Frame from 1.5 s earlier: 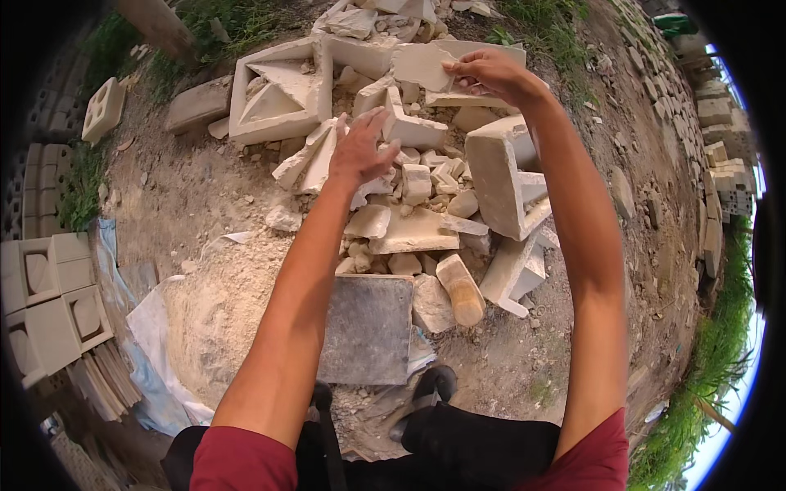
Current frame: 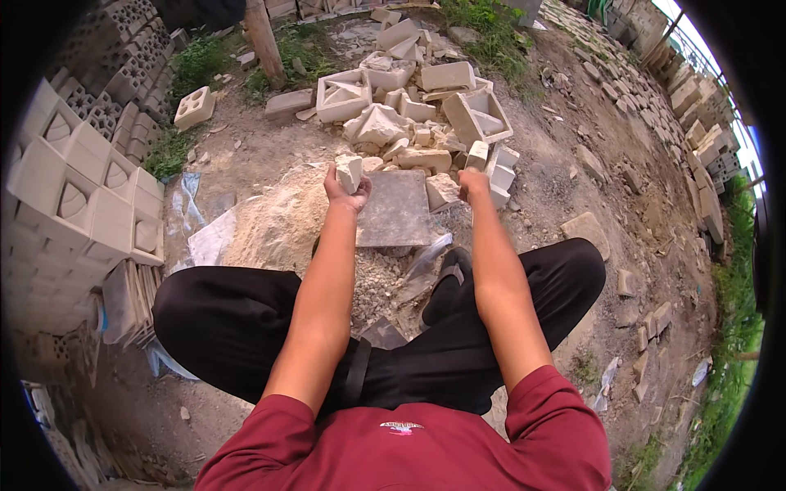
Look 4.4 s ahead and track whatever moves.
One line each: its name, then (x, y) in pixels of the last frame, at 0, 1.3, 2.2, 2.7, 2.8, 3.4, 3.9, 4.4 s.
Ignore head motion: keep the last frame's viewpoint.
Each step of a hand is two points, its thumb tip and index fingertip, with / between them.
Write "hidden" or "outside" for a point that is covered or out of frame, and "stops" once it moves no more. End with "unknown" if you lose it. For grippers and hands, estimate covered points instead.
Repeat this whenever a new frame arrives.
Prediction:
wooden mallet: (476, 157) (446, 182) (425, 175) (424, 169) (422, 160) (421, 167) (416, 183) (419, 187)
small pale concrete chunk: (349, 173) (409, 200) (403, 205) stops
left hand: (330, 164)/(351, 161) (410, 214)/(408, 192) (395, 210)/(390, 190) stops
right hand: (457, 172)/(460, 180) (430, 209)/(431, 215) (422, 210)/(433, 208) (425, 205)/(436, 198) (422, 200)/(434, 190) (420, 205)/(433, 196) (424, 219)/(438, 206) (426, 226)/(438, 214)

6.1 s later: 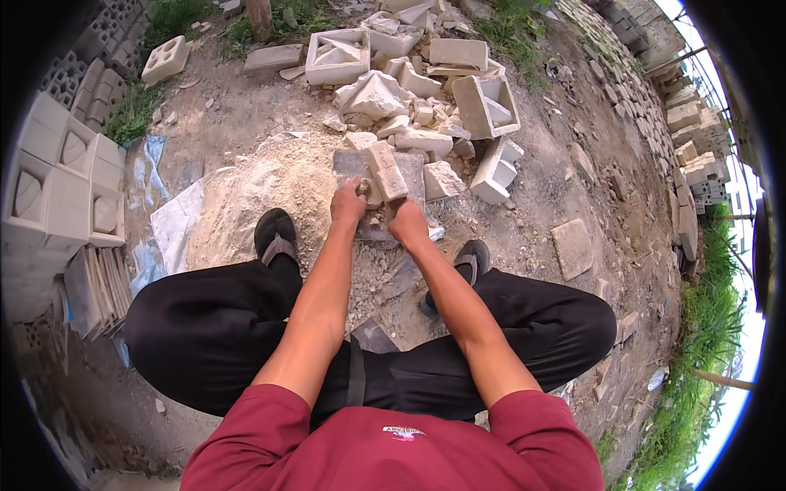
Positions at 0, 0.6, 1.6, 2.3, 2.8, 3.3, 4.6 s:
wooden mallet: (386, 173) (387, 169) (412, 170) (400, 189) (402, 178) (393, 167) (414, 176)
small pale concrete chunk: (371, 193) (371, 194) (348, 197) stops
left hand: (362, 196)/(360, 177) (364, 196)/(359, 177) (385, 200)/(376, 201) (387, 191)/(390, 197) (386, 185)/(395, 193) (373, 178)/(383, 178) (394, 209)/(389, 206)
right hand: (396, 212)/(410, 202) (404, 210)/(412, 197) (406, 214)/(421, 210) (406, 234)/(419, 221) (406, 224)/(418, 211) (396, 214)/(409, 206) (411, 220)/(425, 215)

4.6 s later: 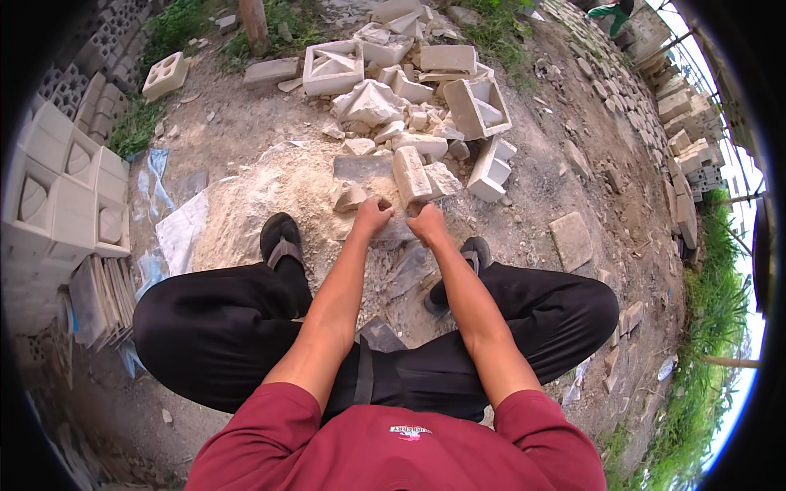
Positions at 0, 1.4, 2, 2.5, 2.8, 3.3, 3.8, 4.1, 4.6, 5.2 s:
wooden mallet: (411, 176) (403, 179) (394, 158) (390, 156) (388, 175) (386, 165) (391, 148) (383, 171) (384, 159) (408, 168)
small pale concrete chunk: (349, 196) (358, 193) (359, 199) (361, 192) (366, 194) (363, 194) (363, 196) (368, 195) (364, 195) (352, 196)
left hand: (394, 209)/(388, 207) (354, 194)/(343, 179) (353, 196)/(343, 184) (356, 191)/(353, 182) (363, 191)/(361, 182) (361, 193)/(359, 186) (358, 192)/(356, 185) (364, 189)/(363, 181) (364, 191)/(361, 184) (352, 189)/(353, 177)
right hand: (411, 218)/(425, 214) (409, 217)/(424, 207) (396, 207)/(412, 197) (396, 203)/(407, 193) (398, 219)/(405, 211) (396, 212)/(407, 202) (390, 197)/(403, 190) (397, 215)/(407, 207) (396, 206)/(404, 201) (410, 211)/(421, 213)

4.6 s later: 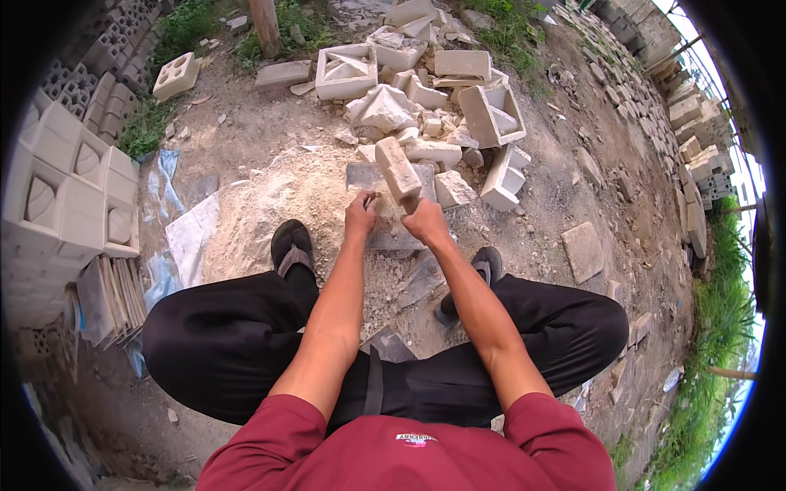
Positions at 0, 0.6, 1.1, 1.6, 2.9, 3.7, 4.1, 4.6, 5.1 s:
wooden mallet: (398, 169) (422, 178) (421, 182) (418, 159) (391, 171) (398, 162) (411, 161) (423, 180) (410, 173)
left hand: (377, 201)/(374, 193) (365, 198)/(366, 186) (396, 226)/(394, 220) (373, 198)/(364, 181) (364, 207)/(359, 189) (366, 207)/(359, 187) (370, 207)/(359, 188) (379, 201)/(369, 191) (388, 200)/(374, 198)
right hand: (409, 217)/(417, 212) (423, 222)/(434, 224) (423, 226)/(435, 222) (407, 203)/(419, 202) (393, 220)/(410, 209) (402, 209)/(414, 208) (417, 207)/(425, 209) (419, 222)/(430, 226) (405, 216)/(417, 208)

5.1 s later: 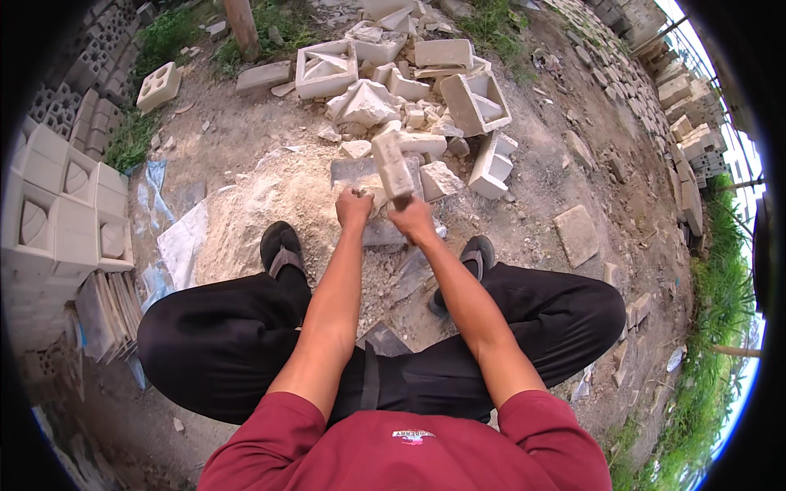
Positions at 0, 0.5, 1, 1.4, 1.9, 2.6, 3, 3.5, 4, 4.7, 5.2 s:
wooden mallet: (392, 166) (390, 183) (392, 178) (393, 180) (379, 178) (392, 182) (380, 183) (393, 181) (389, 178) (400, 168) (399, 182)
left hand: (372, 194)/(358, 193) (372, 197)/(357, 191) (373, 197)/(360, 187) (374, 197)/(361, 186) (357, 196)/(347, 189) (371, 190)/(368, 189) (360, 193)/(356, 194) (367, 191)/(362, 190) (361, 194)/(355, 193) (364, 193)/(359, 194) (370, 189)/(364, 189)
right hand: (390, 210)/(402, 201) (391, 219)/(406, 214) (394, 220)/(407, 218) (397, 220)/(409, 217) (384, 219)/(395, 221) (394, 220)/(406, 221) (386, 219)/(396, 214) (394, 221)/(407, 215) (386, 223)/(400, 227) (386, 210)/(396, 207) (397, 224)/(411, 214)

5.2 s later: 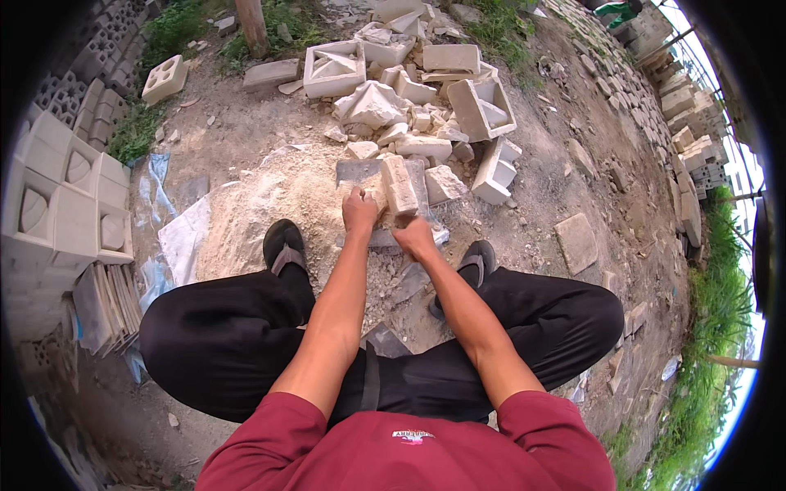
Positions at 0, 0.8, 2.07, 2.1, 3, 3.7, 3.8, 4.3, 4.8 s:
wooden mallet: (399, 187) (389, 170) (410, 173) (406, 182) (388, 187) (397, 184) stops
small pale concrete chunk: (372, 196) (363, 203) (364, 198) (361, 198) (369, 208) (360, 210) (353, 212) hidden hidden
left hand: (370, 193)/(364, 193) (365, 204)/(354, 194) (360, 201)/(352, 190) (362, 200)/(355, 189) (366, 202)/(365, 196) (365, 216)/(362, 199) (357, 216)/(353, 199) (365, 230)/(365, 220) (370, 215)/(368, 212)
right hand: (396, 228)/(410, 219) (384, 215)/(395, 208) (398, 217)/(407, 211) (400, 220)/(409, 213) (389, 229)/(400, 221) (397, 227)/(402, 222) stops

